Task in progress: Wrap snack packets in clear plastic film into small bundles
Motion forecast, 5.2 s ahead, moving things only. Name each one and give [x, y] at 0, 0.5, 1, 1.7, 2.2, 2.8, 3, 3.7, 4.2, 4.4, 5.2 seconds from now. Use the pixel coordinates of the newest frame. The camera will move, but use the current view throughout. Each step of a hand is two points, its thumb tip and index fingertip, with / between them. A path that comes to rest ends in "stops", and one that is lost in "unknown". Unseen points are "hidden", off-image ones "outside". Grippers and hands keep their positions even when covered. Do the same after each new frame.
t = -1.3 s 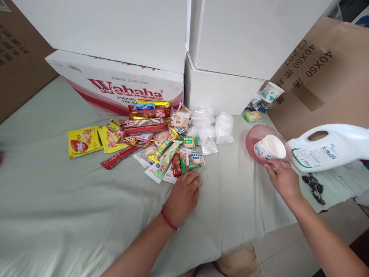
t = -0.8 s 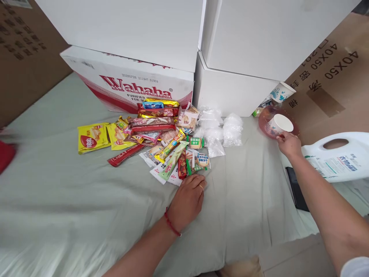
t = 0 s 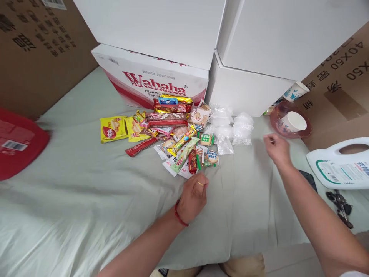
clear plastic film sheet: [242, 135] [243, 157] [225, 179] [224, 186] [216, 174] [225, 177] [227, 169] [229, 191] [243, 185] [244, 192] [220, 220]
small white plastic wad: hidden [259, 144] [213, 162] [241, 150] hidden hidden hidden hidden hidden hidden hidden
left hand: [202, 184]/[205, 192] [213, 183]/[211, 182] [217, 182]/[213, 175] [217, 188]/[212, 182] [211, 179]/[207, 173] [215, 182]/[209, 179] [213, 181]/[207, 178] [219, 191]/[209, 182] [228, 196]/[222, 197] [243, 204]/[234, 204] [178, 192]/[178, 196]
right hand: [265, 137]/[265, 136] [249, 169]/[251, 168] [216, 185]/[218, 186] [243, 153]/[243, 148] [245, 166]/[241, 165] [241, 184]/[242, 185] [241, 185]/[243, 187] [252, 187]/[247, 184] [251, 195]/[255, 192] [242, 205]/[240, 196] [258, 203]/[255, 201]

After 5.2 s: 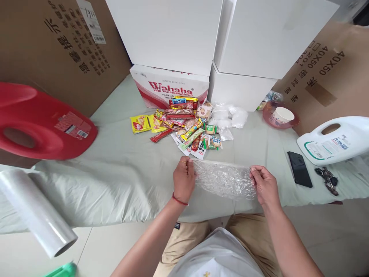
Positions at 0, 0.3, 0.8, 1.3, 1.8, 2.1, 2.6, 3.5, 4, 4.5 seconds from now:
clear plastic film sheet: [223, 179] [224, 179] [229, 186] [216, 190] [213, 189] [211, 186] [204, 185] [213, 189] [217, 187] [207, 195]
left hand: [192, 160]/[192, 164] [193, 161]/[193, 167] [193, 161]/[189, 162] [206, 176]/[204, 182] [208, 181]/[204, 183] [205, 180]/[199, 184] [183, 170]/[177, 171] [207, 188]/[208, 174] [196, 180]/[195, 167] [192, 181]/[189, 166]
right hand: [251, 167]/[250, 170] [248, 176]/[249, 171] [212, 183]/[209, 184] [211, 181]/[211, 184] [213, 180]/[212, 180] [217, 175]/[219, 180] [230, 166]/[232, 171] [234, 159]/[237, 163] [237, 172]/[238, 164] [218, 184]/[215, 170]

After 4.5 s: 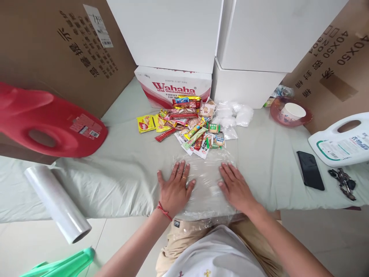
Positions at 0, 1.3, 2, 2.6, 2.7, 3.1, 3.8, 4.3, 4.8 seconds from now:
white and blue cracker packet: [216, 141] [215, 160] [200, 184] [196, 185] stops
small green cracker packet: [214, 128] [214, 128] [214, 128] [213, 129] [212, 128] [209, 163] [206, 183] stops
long pale green snack packet: [195, 138] [195, 138] [195, 138] [195, 138] [195, 138] [195, 138] [195, 138] [208, 129] [208, 122]
right hand: [220, 183]/[218, 169] [219, 168]/[219, 158] [210, 191]/[206, 177] [217, 138]/[216, 129] [215, 135]/[214, 127] [213, 168]/[209, 158] [193, 171]/[200, 156] [216, 135]/[214, 127] [230, 148]/[228, 144]

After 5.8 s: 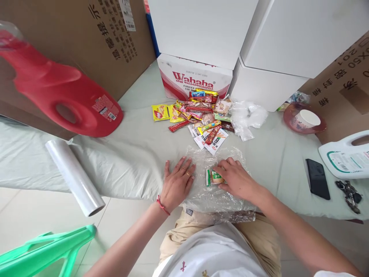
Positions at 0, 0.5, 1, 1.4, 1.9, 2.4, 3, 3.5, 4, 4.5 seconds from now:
clear plastic film sheet: [219, 192] [218, 187] [215, 195] [221, 196] [231, 190] [217, 184] [215, 179] [213, 180] [223, 182] [230, 179]
white and blue cracker packet: [209, 178] [209, 178] [209, 178] [209, 178] [220, 178] [216, 178] [215, 178] [213, 178] [216, 180] [223, 178]
left hand: [192, 176]/[196, 167] [196, 157]/[198, 144] [183, 183]/[188, 189] [173, 191]/[182, 194] [206, 186]/[218, 187] [193, 197]/[205, 179] [186, 172]/[183, 171] [188, 178]/[186, 171] [212, 169]/[209, 172] [216, 178]/[221, 177]
right hand: [219, 186]/[213, 170] [226, 155]/[224, 151] [234, 183]/[230, 184] [238, 216]/[234, 202] [243, 199]/[239, 201] [224, 167]/[222, 170] [227, 168]/[224, 165] [223, 176]/[216, 171] [214, 182]/[209, 173] [235, 171]/[235, 172]

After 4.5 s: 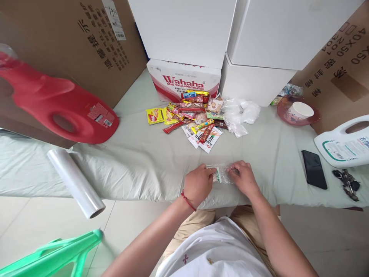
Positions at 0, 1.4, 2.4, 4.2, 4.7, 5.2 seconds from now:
white paper cup with teal print: [300, 112] [300, 112] [300, 112] hidden hidden [289, 89]
translucent pink plastic bowl: [297, 113] [297, 113] [297, 113] hidden hidden [287, 100]
clear plastic film sheet: [220, 174] [212, 176] [224, 191] hidden hidden hidden
white and blue cracker packet: [217, 175] [212, 176] [224, 191] hidden hidden hidden
small green cracker packet: [217, 175] [212, 176] [224, 191] hidden hidden hidden
left hand: [211, 176]/[216, 174] [211, 171]/[204, 169] [223, 182]/[227, 185] [164, 182]/[167, 181] [164, 179]/[167, 178] [165, 176]/[166, 186]
right hand: [230, 167]/[231, 168] [218, 202]/[212, 188] [225, 184]/[221, 191] unknown

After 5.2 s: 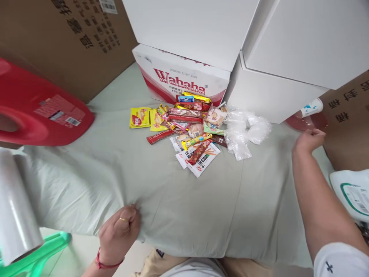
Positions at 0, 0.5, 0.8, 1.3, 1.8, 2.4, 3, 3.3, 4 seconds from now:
clear plastic film sheet: [236, 138] [242, 141] [258, 170] [257, 205] [233, 223] [214, 226] [215, 217] [206, 213] [203, 237]
left hand: [134, 208]/[131, 225] [136, 209]/[136, 223] [136, 210]/[138, 219] [199, 214]/[200, 211] [227, 207]/[223, 204] [193, 200]/[190, 203] [185, 196]/[183, 202] [182, 187]/[180, 193] unknown
right hand: [303, 126]/[300, 125] [257, 143]/[256, 143] [285, 166]/[281, 168] [281, 206]/[281, 205] [253, 218]/[252, 221] [264, 219]/[261, 223] [248, 233]/[252, 220] [237, 231]/[233, 231] [243, 236]/[239, 232]

